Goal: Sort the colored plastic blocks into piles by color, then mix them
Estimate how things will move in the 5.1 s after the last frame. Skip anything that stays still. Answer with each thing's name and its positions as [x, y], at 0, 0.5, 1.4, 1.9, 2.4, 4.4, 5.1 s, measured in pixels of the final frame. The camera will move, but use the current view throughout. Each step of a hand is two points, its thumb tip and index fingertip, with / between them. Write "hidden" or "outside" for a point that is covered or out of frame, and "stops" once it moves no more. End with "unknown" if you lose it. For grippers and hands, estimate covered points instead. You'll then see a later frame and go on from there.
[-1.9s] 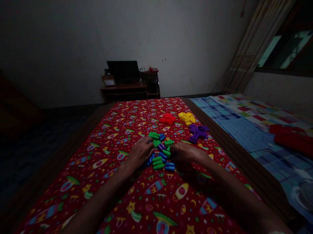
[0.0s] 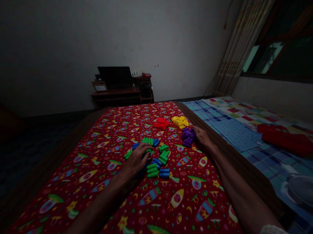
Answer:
left hand: [149, 152]/[153, 151] [150, 153]/[154, 152] [151, 157]/[156, 155] stops
right hand: [193, 127]/[191, 132] [185, 129]/[184, 128] [182, 131]/[184, 135] [173, 142]/[172, 139] [177, 140]/[175, 138] unknown

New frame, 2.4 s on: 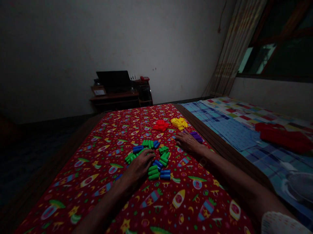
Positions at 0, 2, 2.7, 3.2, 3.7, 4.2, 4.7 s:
left hand: [152, 160]/[157, 159] [153, 161]/[158, 160] [152, 160]/[157, 159] [153, 173]/[157, 165] [124, 154]/[129, 149] [129, 156]/[130, 150] [128, 155]/[131, 154]

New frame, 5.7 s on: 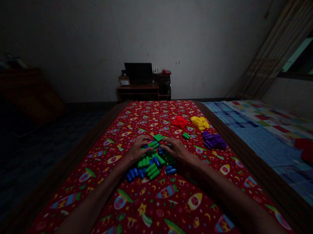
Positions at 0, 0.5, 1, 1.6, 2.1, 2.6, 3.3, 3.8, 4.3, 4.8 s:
green plastic block: [153, 172] [153, 172] [153, 172] [153, 172] [153, 172] [153, 172] [153, 172] [153, 172] [157, 172] [161, 173]
green plastic block: [158, 138] [158, 138] [158, 138] [160, 137] [175, 133] [179, 134] [179, 134] hidden hidden hidden
green plastic block: [153, 144] [187, 133] [186, 135] hidden hidden hidden hidden hidden hidden hidden
green plastic block: [143, 162] [144, 161] [158, 146] [189, 133] [189, 133] [189, 134] hidden hidden hidden hidden
green plastic block: hidden [168, 155] [168, 155] [168, 155] [168, 155] [168, 156] [184, 140] stops
green plastic block: hidden hidden hidden [144, 163] [144, 163] [144, 163] [156, 146] [181, 129] hidden hidden
green plastic block: hidden hidden hidden [171, 161] [171, 161] [171, 161] [171, 161] [171, 161] [171, 161] [176, 152]
left hand: [153, 148]/[151, 148] [145, 152]/[143, 150] [156, 148]/[156, 141] [159, 138]/[160, 134] [174, 129]/[174, 129] [159, 135]/[161, 136] [157, 149]/[157, 142] [159, 155]/[161, 146] [159, 164]/[163, 157] [158, 153]/[159, 152]
right hand: [162, 148]/[159, 142] [183, 135]/[184, 134] [163, 145]/[159, 142] [189, 130]/[188, 134] [187, 127]/[187, 132] [168, 155]/[170, 153] [186, 137]/[189, 140] [181, 132]/[179, 130] [183, 131]/[181, 133] [177, 154]/[175, 150]

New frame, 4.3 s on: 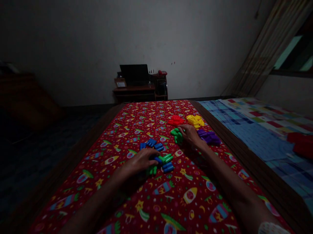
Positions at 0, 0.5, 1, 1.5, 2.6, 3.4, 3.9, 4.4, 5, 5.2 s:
green plastic block: [153, 170] [157, 171] [157, 171] [161, 172] [185, 133] hidden hidden hidden hidden hidden
green plastic block: [168, 158] [171, 150] [183, 134] hidden hidden hidden hidden hidden hidden hidden
green plastic block: hidden hidden hidden [139, 160] [143, 164] [178, 134] [174, 137] hidden hidden hidden
left hand: [155, 162]/[160, 156] [154, 152]/[156, 151] [160, 159]/[160, 159] [156, 175]/[161, 168] [141, 165]/[145, 157] [160, 158]/[162, 153] [165, 166]/[169, 157] [145, 177]/[139, 153] [159, 146]/[163, 145] [159, 153]/[163, 150]
right hand: [178, 129]/[176, 132] [173, 152]/[171, 148] [184, 139]/[184, 138] unknown

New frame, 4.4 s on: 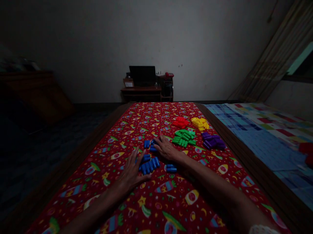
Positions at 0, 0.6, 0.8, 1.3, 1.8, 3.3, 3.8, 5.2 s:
blue plastic block: [171, 168] [170, 167] [169, 166] [173, 168] [180, 163] [197, 158] hidden hidden
blue plastic block: hidden hidden hidden [166, 161] [166, 161] [162, 155] [199, 150] [200, 153]
left hand: [148, 175]/[144, 151] [163, 146]/[167, 145] [163, 153]/[167, 151] [147, 140]/[151, 140] [150, 142]/[153, 143] [151, 145]/[154, 145] [151, 145]/[154, 145] [153, 148]/[156, 143]
right hand: [154, 148]/[153, 141] [165, 174]/[162, 154] [170, 170]/[166, 155] [199, 160]/[196, 156] [181, 167]/[176, 162] [165, 161]/[159, 150] [199, 153]/[198, 152] [162, 161]/[157, 152]

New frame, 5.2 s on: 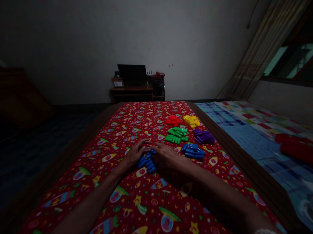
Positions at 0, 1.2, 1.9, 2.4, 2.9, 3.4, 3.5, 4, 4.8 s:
blue plastic block: [153, 152] [189, 148] hidden hidden hidden hidden hidden hidden hidden
blue plastic block: [148, 159] [163, 156] [199, 150] hidden hidden hidden hidden hidden hidden
blue plastic block: [142, 162] hidden [143, 159] [169, 160] [191, 152] hidden hidden hidden hidden
blue plastic block: [151, 168] [151, 168] [151, 168] [151, 168] [155, 166] [172, 162] [182, 158] [195, 157] [195, 163]
left hand: [146, 147]/[150, 142] [163, 160]/[164, 145] [144, 161]/[147, 155] [164, 160]/[165, 150] [154, 168]/[156, 162] [166, 165]/[168, 161] [163, 158]/[164, 156] [152, 149]/[153, 150] [116, 142]/[116, 138]
right hand: [157, 159]/[151, 150] [170, 163]/[165, 150] [197, 145]/[193, 144] [170, 163]/[167, 159] [189, 150]/[188, 147] [178, 165]/[173, 160] [186, 161]/[181, 157] [199, 147]/[197, 144] [226, 128]/[220, 131]

